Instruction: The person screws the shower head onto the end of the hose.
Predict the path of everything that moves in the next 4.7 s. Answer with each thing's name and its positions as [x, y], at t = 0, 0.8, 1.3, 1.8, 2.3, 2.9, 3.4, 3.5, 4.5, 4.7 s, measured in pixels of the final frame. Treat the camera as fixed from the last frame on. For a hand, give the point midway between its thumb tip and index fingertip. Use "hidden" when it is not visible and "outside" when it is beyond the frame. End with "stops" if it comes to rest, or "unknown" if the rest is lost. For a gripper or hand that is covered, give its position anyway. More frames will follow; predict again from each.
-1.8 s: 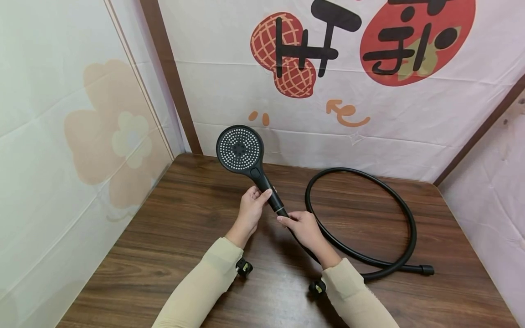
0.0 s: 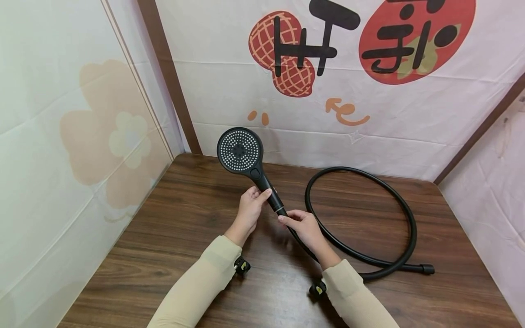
black handheld shower head: [248, 166] [250, 167] [254, 170] [257, 171] [258, 173] [260, 172] [263, 177] [263, 177] [265, 182] [265, 181]
left hand: [260, 188] [259, 191] [260, 193] [262, 195] [262, 197] [264, 196] [265, 198] [265, 198] [266, 204] [265, 203]

